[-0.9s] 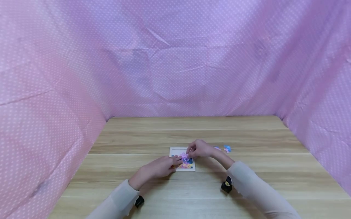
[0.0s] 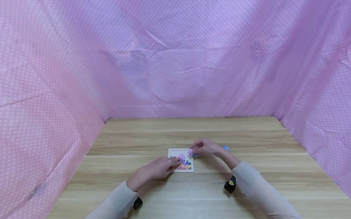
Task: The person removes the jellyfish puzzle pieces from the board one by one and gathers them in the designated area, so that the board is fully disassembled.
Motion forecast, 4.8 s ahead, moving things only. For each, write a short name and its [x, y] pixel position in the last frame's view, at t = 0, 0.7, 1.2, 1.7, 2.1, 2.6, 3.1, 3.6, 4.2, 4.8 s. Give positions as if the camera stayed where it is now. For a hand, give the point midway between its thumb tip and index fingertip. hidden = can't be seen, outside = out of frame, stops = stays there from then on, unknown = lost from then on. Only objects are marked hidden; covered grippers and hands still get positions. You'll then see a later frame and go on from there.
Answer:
pink and blue puzzle edge piece: [192, 153] [209, 151] [223, 157] [227, 160] stops
right hand: [191, 153] [210, 149] [225, 156] [228, 159] [227, 156] [214, 152] [198, 153] [185, 155] [180, 160] [181, 159]

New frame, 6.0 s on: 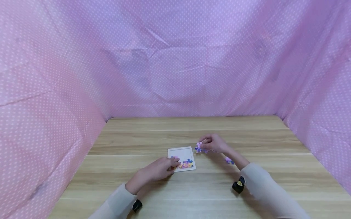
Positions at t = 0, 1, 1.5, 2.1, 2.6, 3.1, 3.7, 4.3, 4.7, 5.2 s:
pink and purple puzzle piece: [199, 148] [215, 158] stops
right hand: [199, 146] [216, 156] [215, 159] [215, 153] [206, 151] [197, 151] [184, 152] [172, 156] [171, 159] [172, 161]

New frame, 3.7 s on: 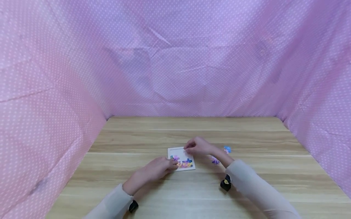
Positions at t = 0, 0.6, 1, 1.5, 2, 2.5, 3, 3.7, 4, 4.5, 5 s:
green and pink puzzle piece: [175, 158] [175, 158] [174, 159] [174, 158] [174, 157] [175, 157] [175, 157] [190, 153] [196, 151] [204, 154] [204, 159]
left hand: [175, 171] [170, 173] [168, 172] [167, 172] [168, 172] [168, 172] [169, 174] [171, 175] [173, 174] [175, 173] [175, 172]
right hand: [184, 152] [173, 155] [171, 158] [172, 159] [172, 160] [171, 160] [172, 159] [187, 151] [194, 149] [202, 154] [203, 158]

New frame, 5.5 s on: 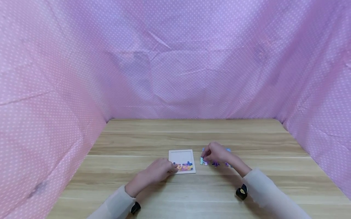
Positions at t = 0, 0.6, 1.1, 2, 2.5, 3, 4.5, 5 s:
left hand: [172, 177] [174, 176] [174, 176] [179, 174] stops
right hand: [202, 161] [202, 162] [201, 154] [187, 162] [189, 166] [188, 167] [187, 169] [189, 163]

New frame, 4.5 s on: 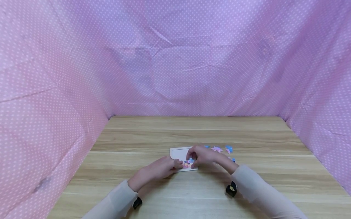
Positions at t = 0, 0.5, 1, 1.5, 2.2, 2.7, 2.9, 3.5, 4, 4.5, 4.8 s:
yellow and blue puzzle corner piece: [191, 162] [192, 161] [198, 160] [209, 162] [223, 167] [231, 172] [234, 173] [236, 175] stops
right hand: [189, 166] [190, 160] [198, 158] [209, 159] [223, 164] [231, 168] [234, 171] [234, 173] [235, 172] [229, 163] [223, 161]

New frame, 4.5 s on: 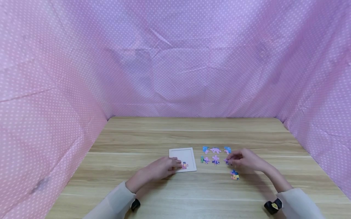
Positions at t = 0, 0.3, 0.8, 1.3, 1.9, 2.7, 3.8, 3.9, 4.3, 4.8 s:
pink and orange puzzle piece: [184, 165] [184, 165] [184, 165] [184, 165] [184, 165] [182, 165] [189, 164] [191, 164] [200, 160] [211, 161]
right hand: [228, 163] [222, 161] [210, 159] [195, 159] [181, 163] [181, 167] [188, 163] [190, 162] [199, 159] [211, 160]

